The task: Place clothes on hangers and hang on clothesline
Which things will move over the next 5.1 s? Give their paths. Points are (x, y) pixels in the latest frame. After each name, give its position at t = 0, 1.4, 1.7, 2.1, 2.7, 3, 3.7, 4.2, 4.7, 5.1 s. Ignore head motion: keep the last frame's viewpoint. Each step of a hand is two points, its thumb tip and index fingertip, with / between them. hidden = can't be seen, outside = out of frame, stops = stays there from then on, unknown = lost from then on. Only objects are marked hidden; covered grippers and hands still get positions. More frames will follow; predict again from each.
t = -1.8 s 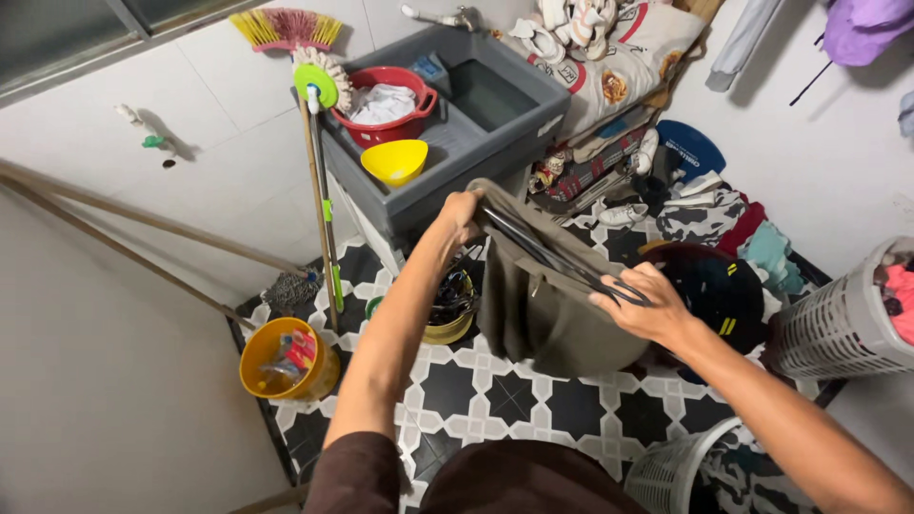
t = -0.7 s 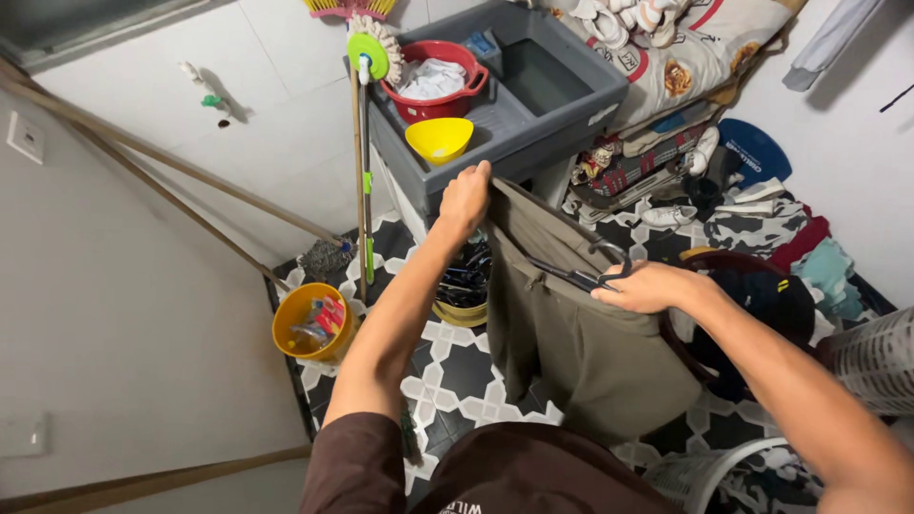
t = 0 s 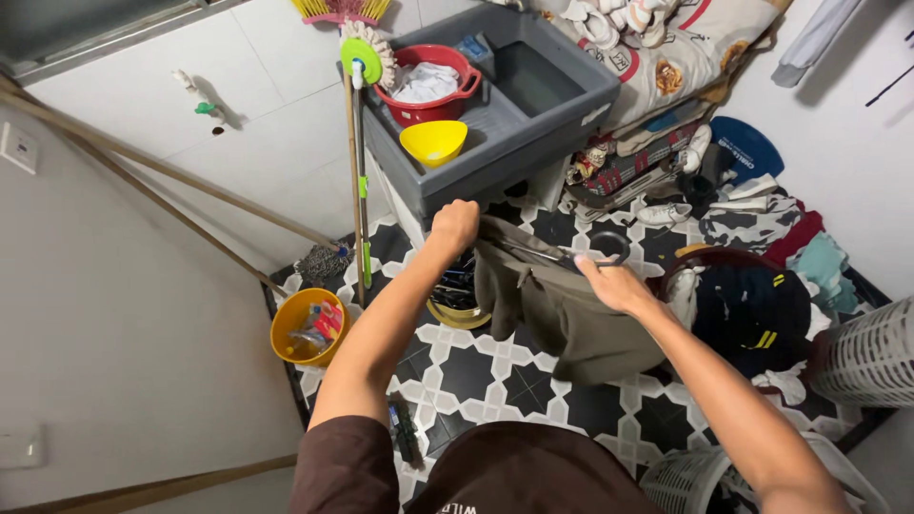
olive green hoodie: (564, 307) (569, 279) (577, 300) (594, 318) (581, 273) (580, 273) (618, 288) (658, 278) (750, 250) (733, 180)
black plastic hanger: (568, 260) (614, 241) (606, 263) (615, 241) (610, 202) (590, 209) (674, 201) (730, 215) (801, 152) (817, 71)
left hand: (470, 221)/(467, 218) (494, 232)/(492, 226) (501, 240)/(496, 232) (514, 249)/(508, 237) (529, 212)/(521, 209) (514, 217)/(506, 215) (544, 225)/(546, 191) (578, 191)/(579, 179) (681, 161)/(675, 150) (709, 81)/(690, 77)
right hand: (582, 257)/(584, 283) (629, 249)/(653, 270) (608, 270)/(634, 291) (629, 239)/(651, 259) (684, 282)/(705, 231) (758, 269)/(751, 266) (720, 246)/(727, 235) (796, 266)/(801, 252) (873, 209)/(886, 177) (846, 172)/(900, 101)

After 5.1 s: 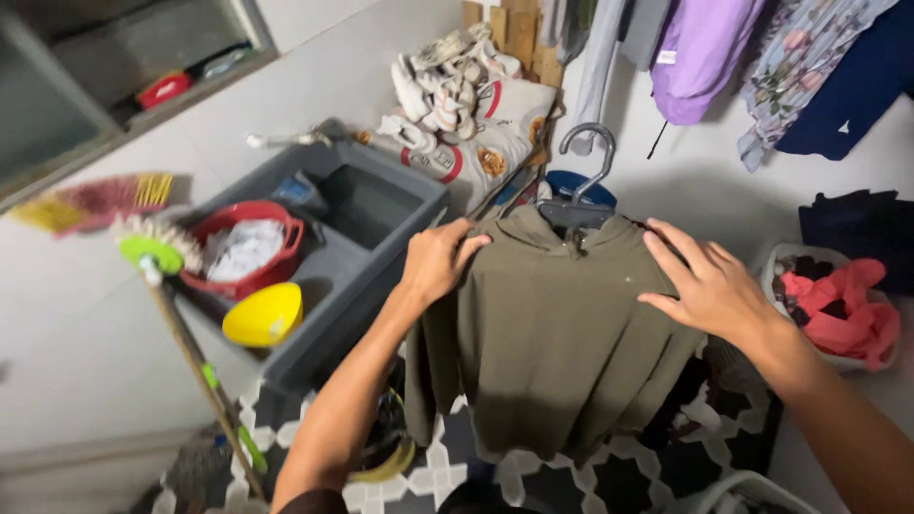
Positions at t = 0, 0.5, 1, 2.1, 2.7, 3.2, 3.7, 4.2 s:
olive green hoodie: (550, 336) (580, 274) (761, 319) outside hidden hidden hidden hidden
black plastic hanger: (576, 214) (625, 170) outside hidden hidden hidden hidden hidden
left hand: (487, 240)/(471, 235) (539, 173)/(534, 170) (814, 165)/(831, 110) unknown
right hand: (642, 299)/(653, 233) (663, 249)/(654, 205) outside unknown

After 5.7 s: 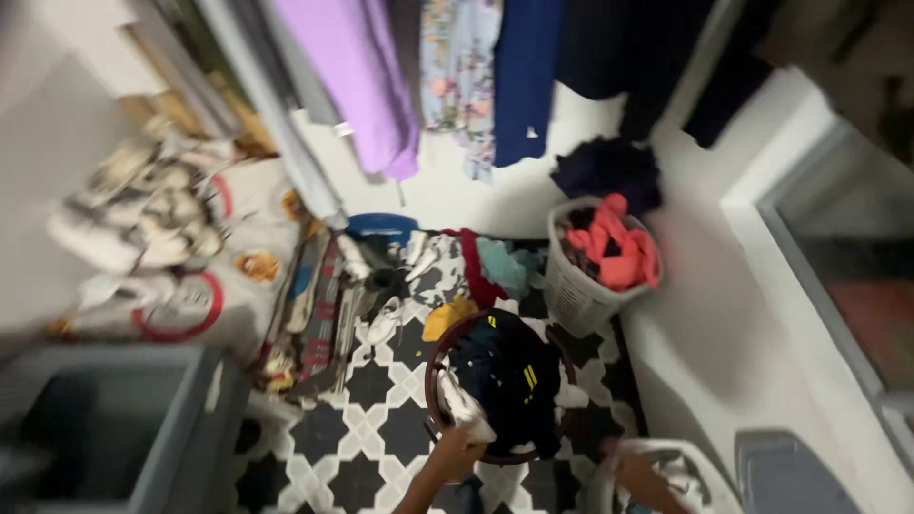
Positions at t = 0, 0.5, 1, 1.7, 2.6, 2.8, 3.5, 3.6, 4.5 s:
thin black hanger: hidden hidden hidden outside outside outside (306, 459) (337, 442) outside

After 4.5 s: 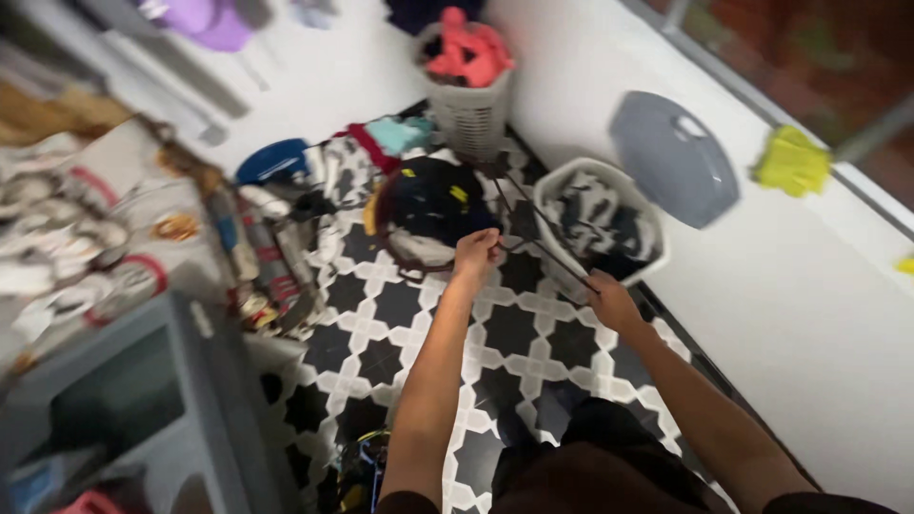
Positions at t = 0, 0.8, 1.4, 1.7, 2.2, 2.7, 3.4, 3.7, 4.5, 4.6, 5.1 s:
thin black hanger: (540, 246) (615, 255) (616, 260) (619, 268) (604, 263) stops
black garment with yellow stripes: (443, 191) (443, 191) (443, 191) (443, 191) (443, 191) (443, 191) (443, 191) (434, 198) (397, 148) (397, 154) (455, 199)
left hand: (498, 232)/(499, 232) (638, 306)/(637, 273) (633, 309)/(629, 288) (595, 304)/(585, 287) (562, 413)/(555, 424) (498, 363)/(489, 371) (460, 239)/(459, 235) (460, 236)/(457, 238) (403, 121)/(369, 107) (402, 121)/(376, 105) (421, 122)/(423, 129)
right hand: (583, 288)/(580, 276) (648, 268)/(644, 272) (652, 273)/(664, 259) (671, 304)/(669, 285) (618, 366)/(614, 366) (554, 292)/(553, 289) (470, 222)/(469, 216) (462, 220)/(464, 213) (383, 95)/(380, 88) (379, 84)/(375, 78) (432, 119)/(420, 90)

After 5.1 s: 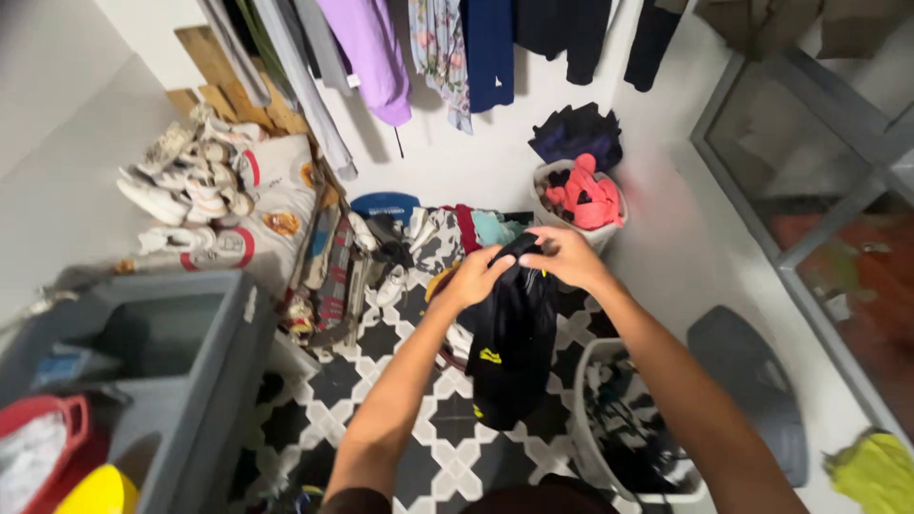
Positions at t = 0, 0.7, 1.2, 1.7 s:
black garment with yellow stripes: (511, 336) (569, 415) (593, 459) (581, 438)
left hand: (512, 258)/(512, 264) (545, 388)/(546, 366) (533, 436)/(533, 444) (587, 444)/(581, 457)
right hand: (523, 261)/(526, 231) (579, 367)/(567, 353) (621, 371)/(619, 357) (656, 469)/(667, 464)

